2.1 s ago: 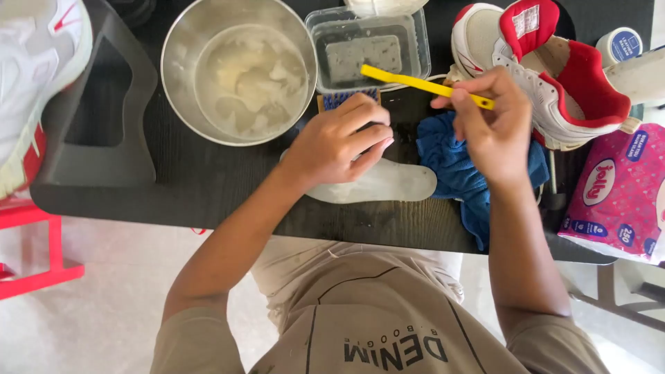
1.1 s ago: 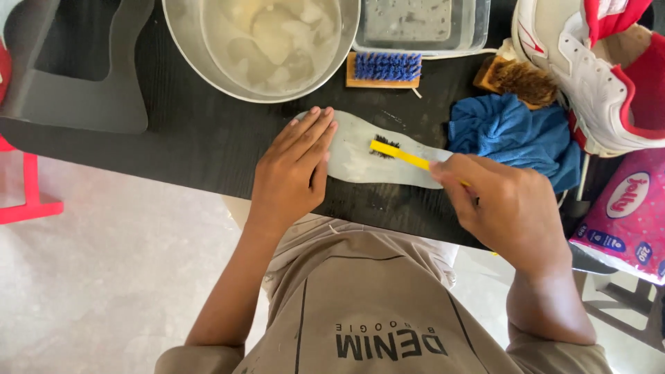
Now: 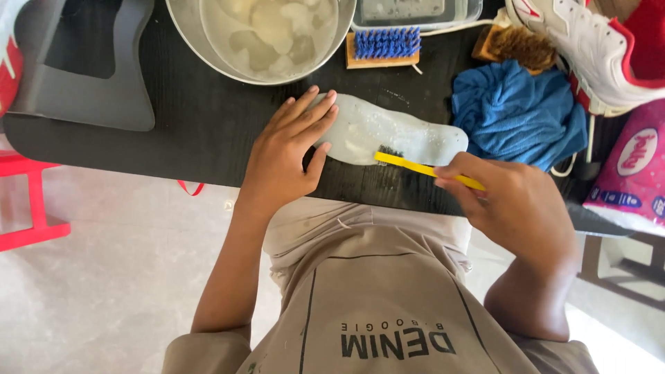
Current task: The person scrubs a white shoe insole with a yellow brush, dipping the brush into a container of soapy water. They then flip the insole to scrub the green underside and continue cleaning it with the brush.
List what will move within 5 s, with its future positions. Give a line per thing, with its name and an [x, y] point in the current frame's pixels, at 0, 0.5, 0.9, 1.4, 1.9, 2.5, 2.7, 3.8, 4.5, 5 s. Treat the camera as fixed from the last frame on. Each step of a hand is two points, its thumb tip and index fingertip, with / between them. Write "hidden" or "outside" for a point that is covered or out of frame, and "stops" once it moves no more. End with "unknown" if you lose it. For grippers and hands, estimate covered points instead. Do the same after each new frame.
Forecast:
yellow scrubbing brush: [431, 171] [402, 158] [383, 125] [398, 145] [386, 162] [417, 137] [385, 122] [378, 148] [363, 153] [389, 152]
left hand: [325, 138]/[340, 108] [321, 128]/[336, 108] [327, 136]/[333, 97] [332, 136]/[333, 96] [313, 127]/[336, 95] [346, 143]/[337, 96] [348, 145]/[338, 95] [359, 155]/[336, 88] stops
right hand: [443, 181]/[446, 180] [410, 165]/[424, 171] [409, 137]/[410, 141] [438, 172]/[409, 155] [436, 181]/[404, 174] [465, 155]/[434, 146] [429, 147]/[402, 138] [421, 161]/[393, 158] [404, 173]/[364, 162] [440, 169]/[407, 163]

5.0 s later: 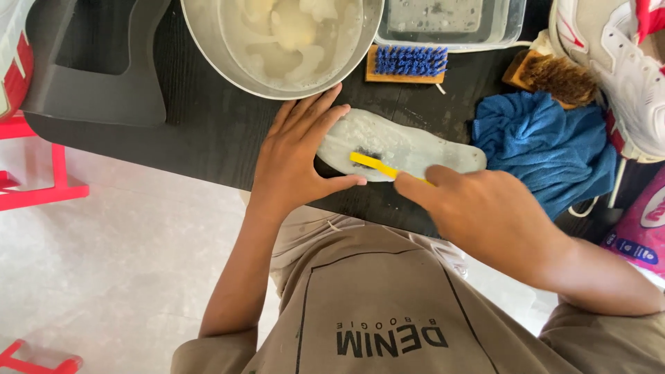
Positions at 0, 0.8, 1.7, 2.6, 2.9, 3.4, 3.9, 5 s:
yellow scrubbing brush: [397, 175] [388, 157] [360, 150] [397, 146] [392, 146] [372, 133] [385, 136] [398, 143]
white shoe insole: [397, 150] [390, 147] [383, 149] [384, 154] [390, 165] [380, 155] [382, 156] [391, 167]
left hand: [367, 177]/[348, 107] [355, 156]/[307, 122] [352, 156]/[302, 109] [352, 155]/[309, 130] [353, 154]/[308, 126] [349, 150]/[313, 126] [349, 151]/[312, 125] [348, 149]/[320, 130]
right hand: [447, 200]/[414, 190] [439, 186]/[393, 162] [402, 167]/[364, 152] [454, 171]/[406, 151] [440, 171]/[404, 154] [429, 152]/[381, 141] [438, 162]/[396, 146] [456, 166]/[413, 153]

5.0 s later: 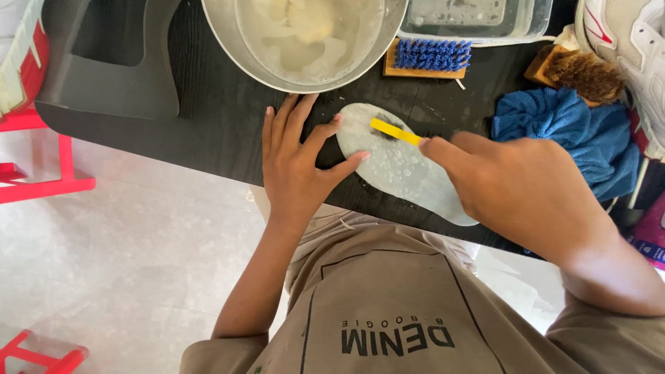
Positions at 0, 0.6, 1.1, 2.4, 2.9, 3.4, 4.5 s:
yellow scrubbing brush: [419, 141] [409, 142] [425, 146] [398, 137] [382, 127] [393, 141] [487, 163]
white shoe insole: [409, 166] [406, 171] [406, 174] [396, 149] [391, 152] [393, 155] [398, 156]
left hand: [366, 146]/[338, 127] [364, 148]/[347, 116] [365, 147]/[345, 112] [373, 158]/[335, 98] [371, 153]/[333, 118] [371, 149]/[327, 122] [367, 148]/[367, 143]
right hand: [478, 166]/[434, 152] [471, 167]/[426, 151] [489, 174]/[448, 161] [446, 158]/[411, 145] [427, 150]/[391, 132] [442, 165]/[406, 151] [501, 180]/[483, 165]

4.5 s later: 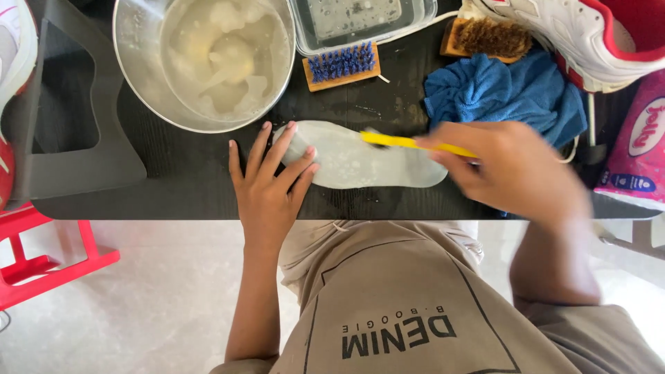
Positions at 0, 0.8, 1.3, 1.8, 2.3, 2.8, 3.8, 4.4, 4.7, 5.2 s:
yellow scrubbing brush: [421, 144] [355, 175] [251, 80] [261, 76] outside outside [427, 4] [429, 1] [449, 66] [452, 161]
white shoe insole: [359, 159] [361, 160] [368, 162] [368, 162] [368, 162] [368, 162] [368, 162] [371, 165] [372, 154] [369, 156]
left hand: [315, 161]/[314, 157] [340, 205]/[312, 153] [298, 175]/[269, 145] [282, 163]/[265, 142] [305, 173]/[300, 158] [401, 85]/[383, 66] [391, 90]/[376, 81] [370, 189]/[376, 147] [375, 175]/[378, 136] [370, 164]/[376, 135]
right hand: [438, 156]/[418, 148] [381, 194]/[368, 176] [272, 103]/[266, 89] [259, 87]/[259, 85] [444, 33]/outside [449, 26]/[439, 9] [443, 23]/[426, 24] [483, 22]/outside [492, 54]/[484, 77] [488, 136]/[495, 165]

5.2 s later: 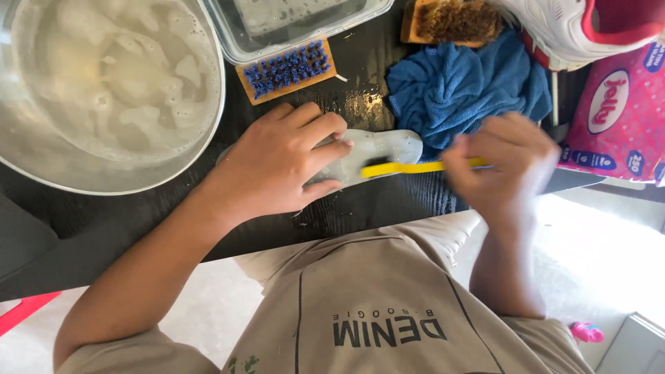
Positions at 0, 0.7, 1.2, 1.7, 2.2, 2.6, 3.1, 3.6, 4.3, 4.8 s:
yellow scrubbing brush: [428, 166] [423, 166] [423, 154] [412, 151] [372, 159] [372, 148] [412, 139] [442, 157] [434, 162] [432, 162]
white shoe insole: [335, 164] [329, 166] [326, 165] [324, 165] [317, 166] stops
left hand: [339, 180]/[342, 148] [329, 199]/[343, 149] [337, 205]/[344, 144] [340, 207]/[350, 135] [339, 205]/[351, 126] [338, 206]/[349, 124] [341, 205]/[352, 120] [336, 201]/[358, 146] [341, 195]/[357, 146] [339, 204]/[357, 139]
right hand: [464, 136]/[474, 169] [468, 131]/[475, 166] [465, 114]/[480, 154] [455, 113]/[463, 158] [407, 124]/[417, 167] [415, 116]/[425, 163] [445, 106]/[461, 150] [475, 123]/[496, 169] [475, 130]/[492, 170] [475, 133]/[483, 166]

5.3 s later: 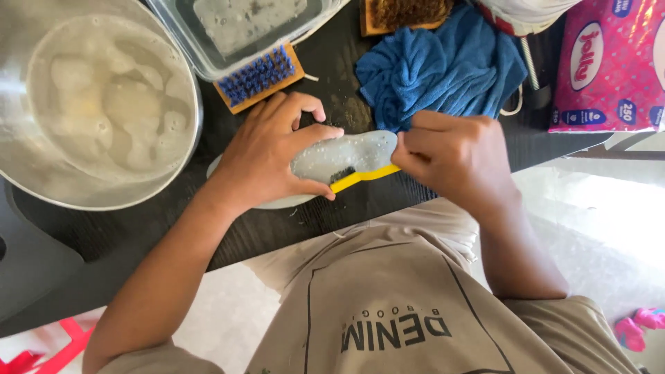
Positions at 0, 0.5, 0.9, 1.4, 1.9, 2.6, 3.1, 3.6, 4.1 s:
yellow scrubbing brush: [384, 171] [406, 123] [411, 133] [409, 166] [445, 135] [406, 143] [431, 134] [400, 155] [430, 155]
left hand: [333, 198]/[336, 135] [332, 201]/[342, 117] [333, 195]/[349, 124] [336, 168]/[347, 143] [335, 171]/[346, 143] [336, 178]/[340, 144] [337, 178]/[339, 147] [337, 178]/[336, 145] [333, 159]/[330, 148]
right hand: [404, 128]/[428, 164] [435, 84]/[454, 115] [439, 95]/[465, 130] [429, 126]/[454, 161] [485, 95]/[505, 133] [440, 107]/[456, 145] [466, 98]/[489, 128] [428, 116]/[447, 156] [460, 117]/[483, 156]

